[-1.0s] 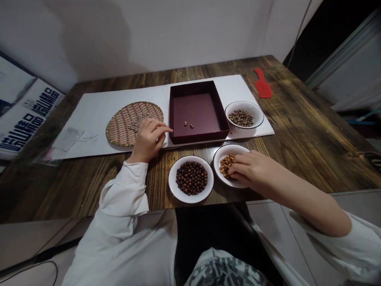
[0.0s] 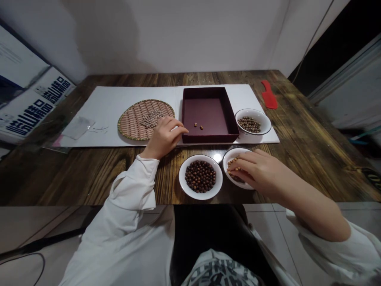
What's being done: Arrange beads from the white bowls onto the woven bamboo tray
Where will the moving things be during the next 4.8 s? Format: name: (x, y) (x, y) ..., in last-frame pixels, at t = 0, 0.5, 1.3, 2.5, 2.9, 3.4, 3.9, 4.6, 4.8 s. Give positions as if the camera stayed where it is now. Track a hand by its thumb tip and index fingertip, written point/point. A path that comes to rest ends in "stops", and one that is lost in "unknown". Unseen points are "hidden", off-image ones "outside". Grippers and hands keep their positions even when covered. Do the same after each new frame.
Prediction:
left hand: (182, 130)/(187, 132) (187, 135)/(190, 137) (187, 137)/(192, 138) (198, 195)/(204, 193) (198, 192)/(201, 191) (200, 218)/(199, 231) (150, 127)/(145, 130) (154, 122)/(158, 119) (156, 124)/(159, 117)
right hand: (233, 168)/(233, 172) (178, 124)/(181, 127) (171, 111)/(166, 110) (219, 219)/(215, 227) (216, 221)/(212, 229) (214, 224)/(212, 231) (211, 224)/(210, 232) (209, 228)/(210, 237) (229, 234)/(223, 234)

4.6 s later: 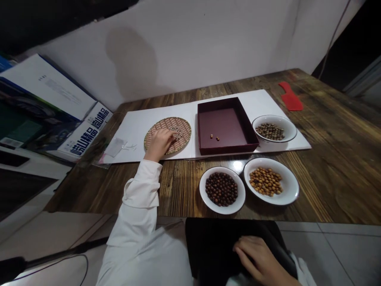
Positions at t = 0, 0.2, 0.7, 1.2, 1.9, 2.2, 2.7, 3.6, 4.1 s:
left hand: (173, 138)/(176, 134) (175, 139)/(177, 132) (176, 141)/(175, 142) (176, 140)/(176, 140) (175, 139)/(174, 138) (173, 138)/(173, 137) (172, 137)/(177, 134) (174, 136)/(177, 135) (184, 138)/(185, 131)
right hand: (236, 247)/(238, 258) (260, 256)/(253, 254) (266, 179)/(265, 180) (254, 178)/(255, 180) (258, 178)/(255, 179) (257, 177)/(256, 179) (259, 179)/(254, 178) (238, 180)/(235, 179) (234, 178)/(229, 177)

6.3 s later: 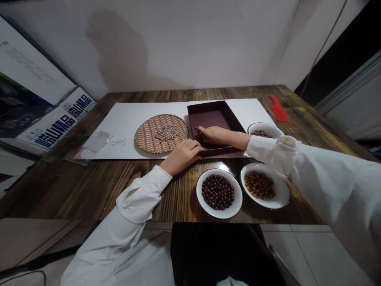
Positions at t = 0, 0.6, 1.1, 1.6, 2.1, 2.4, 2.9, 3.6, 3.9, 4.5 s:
maroon box lid: (215, 126) (215, 124) (217, 118) (220, 115) (221, 117) (219, 119) (220, 118) (219, 120) (220, 118) (221, 116)
right hand: (202, 139)/(199, 134) (215, 120)/(214, 119) (228, 124)/(228, 131) (224, 139)/(221, 143) (220, 152)/(217, 155) (228, 149)/(225, 153) (230, 158)/(235, 153) (228, 155)/(235, 153) (229, 156)/(236, 154) (228, 135)/(242, 143)

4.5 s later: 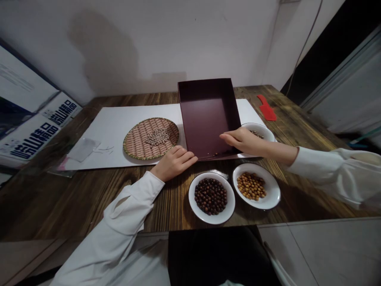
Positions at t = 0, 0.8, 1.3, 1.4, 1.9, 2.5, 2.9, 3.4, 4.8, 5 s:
maroon box lid: (210, 119) (209, 122) (209, 121) (209, 122) (209, 121) (212, 134) stops
left hand: (192, 159)/(196, 158) (192, 158)/(196, 158) (192, 159)/(196, 158) (192, 159)/(196, 158) (191, 158)/(195, 158) (192, 161)/(192, 157) (192, 162)/(193, 157) (192, 164)/(195, 157) (198, 154)/(209, 150) (230, 155)/(240, 151)
right hand: (219, 137)/(232, 145) (227, 149)/(228, 152) (224, 148)/(227, 152) (223, 150)/(228, 153) (229, 147)/(233, 149) (269, 140)/(263, 146) (267, 145)/(264, 151) (267, 155)/(265, 160) (253, 149)/(243, 157) (246, 146)/(235, 151)

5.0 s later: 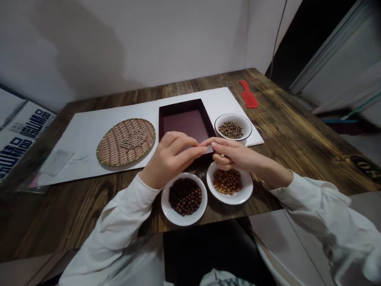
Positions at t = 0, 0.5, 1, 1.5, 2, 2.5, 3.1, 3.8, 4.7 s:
left hand: (196, 155)/(205, 150) (208, 168)/(223, 164) (206, 176)/(211, 175) (155, 132)/(153, 131) (136, 137)/(137, 139) (135, 145)/(134, 146) (137, 147)/(135, 147) (137, 146)/(135, 147) (141, 132)/(138, 135)
right hand: (212, 144)/(203, 149) (207, 152)/(203, 155) (204, 163)/(201, 168) (204, 156)/(196, 161) (207, 152)/(199, 161) (207, 152)/(199, 161) (208, 152)/(202, 160) (208, 151)/(206, 162) (208, 151)/(215, 162)

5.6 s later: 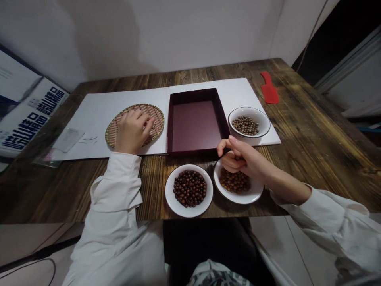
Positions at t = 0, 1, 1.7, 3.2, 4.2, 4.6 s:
left hand: (155, 119)/(150, 123) (159, 121)/(153, 126) (227, 174)/(240, 173) (173, 116)/(170, 115) (140, 126)/(138, 127) (138, 127)/(137, 129)
right hand: (226, 136)/(222, 156) (232, 129)/(234, 143) (228, 147)/(234, 155) (228, 145)/(230, 155) (240, 132)/(244, 134) (251, 121)/(253, 125)

